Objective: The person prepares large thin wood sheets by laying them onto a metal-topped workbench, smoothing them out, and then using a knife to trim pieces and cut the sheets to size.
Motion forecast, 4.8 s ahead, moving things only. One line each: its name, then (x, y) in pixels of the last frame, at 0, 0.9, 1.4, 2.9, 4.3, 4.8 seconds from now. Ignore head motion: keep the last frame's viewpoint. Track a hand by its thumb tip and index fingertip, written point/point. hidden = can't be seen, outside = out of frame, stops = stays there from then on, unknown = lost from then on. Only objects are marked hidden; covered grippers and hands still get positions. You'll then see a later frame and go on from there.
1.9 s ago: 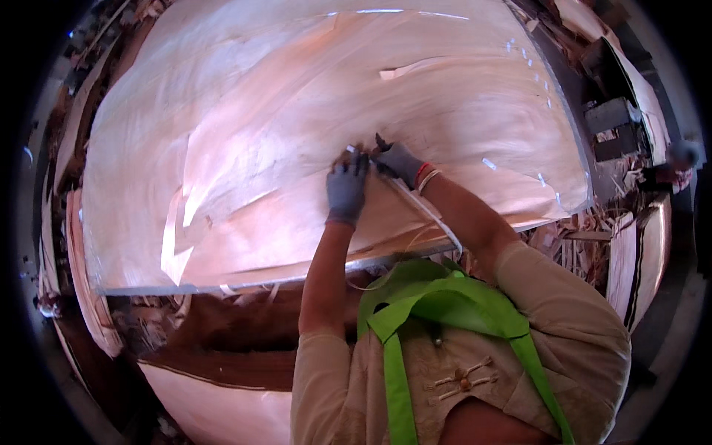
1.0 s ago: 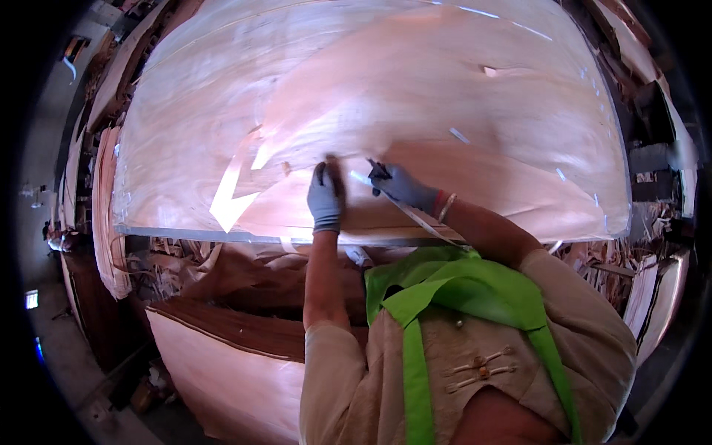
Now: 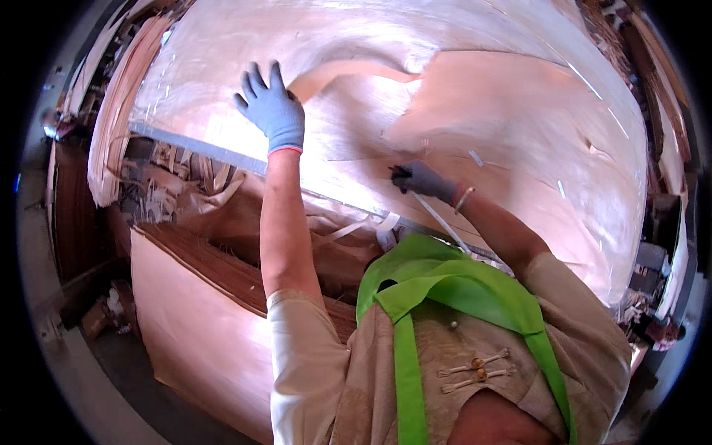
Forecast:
black utility knife: (398, 174) (388, 188) (380, 201) (487, 208) (435, 13) (422, 23)
long white tape strip: (436, 217) (379, 203) (362, 202) (419, 220) (429, 28) (417, 38)
long pinkish veneer offcut: (467, 100) (469, 103) (469, 103) (490, 86) (517, 117) (517, 117)
left hand: (290, 93)/(281, 74) (363, 189)/(353, 168) (350, 196)/(354, 172) (440, 133)/(444, 103) (396, 12)/outside (407, 19)/(412, 9)
right hand: (396, 180)/(401, 183) (381, 200)/(382, 201) (370, 207)/(371, 206) (480, 191)/(475, 196) (426, 15)/(426, 21) (415, 26)/(419, 32)

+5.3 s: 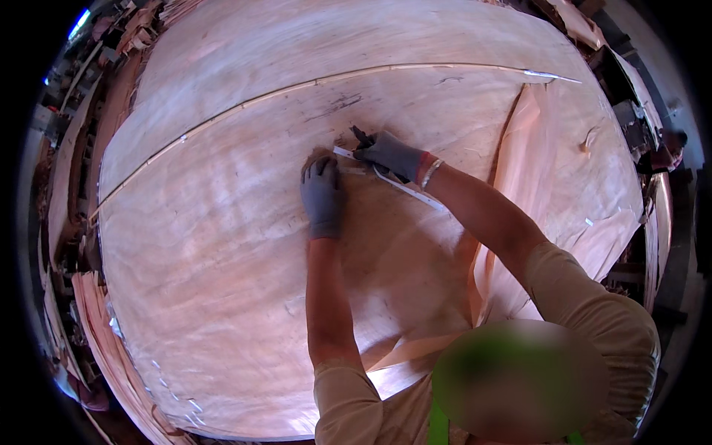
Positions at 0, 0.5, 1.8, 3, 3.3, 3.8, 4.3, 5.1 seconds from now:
black utility knife: (363, 138) (380, 161) (380, 104) (455, 84) (463, 106) (364, 90) (361, 86) (363, 83)
long white tape strip: (395, 185) (383, 211) (368, 112) (441, 77) (411, 84) (352, 102) (352, 99) (352, 93)
left hand: (336, 174)/(336, 157) (345, 172)/(347, 154) (359, 116)/(353, 100) (444, 95)/(446, 88) (408, 91)/(418, 81) (344, 101)/(349, 95) (345, 101)/(340, 95) (345, 115)/(350, 101)
right hand: (356, 155)/(364, 160) (372, 178)/(379, 181) (376, 113)/(383, 120) (451, 91)/(457, 98) (451, 103)/(453, 112) (357, 93)/(366, 95) (354, 90)/(363, 91) (353, 92)/(358, 93)

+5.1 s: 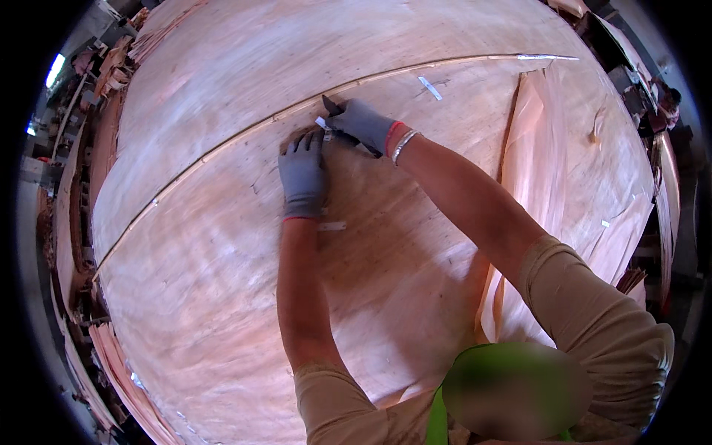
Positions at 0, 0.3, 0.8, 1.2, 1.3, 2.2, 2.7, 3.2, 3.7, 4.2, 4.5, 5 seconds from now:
black utility knife: (333, 108) (323, 110) (577, 221) (580, 266) (576, 265) hidden hidden (333, 416) (334, 395) (208, 424) (177, 423) (156, 397)
long pinkish veneer offcut: (530, 184) (530, 184) (530, 184) (530, 184) (514, 229) outside outside outside outside outside outside hidden
left hand: (317, 151)/(321, 132) (315, 148)/(319, 128) (354, 144)/(325, 118) (440, 179)/(441, 144) (512, 228)/(494, 186) outside outside unknown
right hand: (321, 122)/(329, 119) (324, 127)/(334, 123) (573, 219)/(575, 212) (578, 272)/(585, 258) (580, 266)/(585, 258) (569, 257)/(573, 244) (385, 425)/(378, 420) (313, 411)/(315, 414) (316, 392)/(329, 387) (200, 420)/(205, 420) (173, 422)/(173, 418) (157, 399)/(156, 395)

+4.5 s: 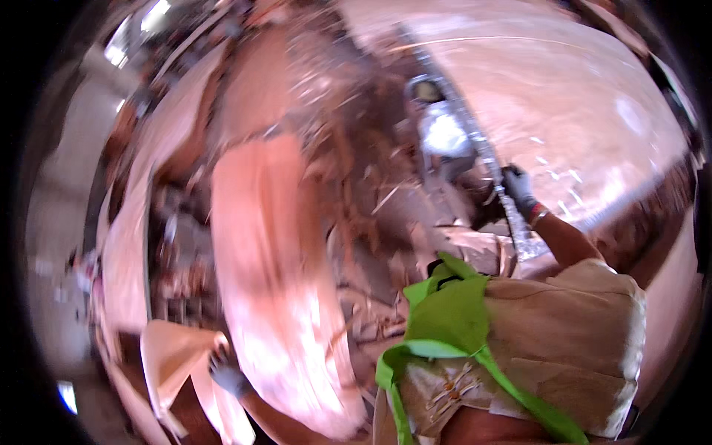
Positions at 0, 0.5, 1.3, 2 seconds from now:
black utility knife: (504, 178) (486, 141) (483, 118) (418, 144)
left hand: (225, 360)/(217, 348) (287, 257)/(283, 253) (327, 114)/(329, 111) (411, 122)/(436, 121)
right hand: (504, 171)/(500, 171) (481, 146)/(479, 143) (474, 110)/(473, 116) (413, 137)/(417, 137)

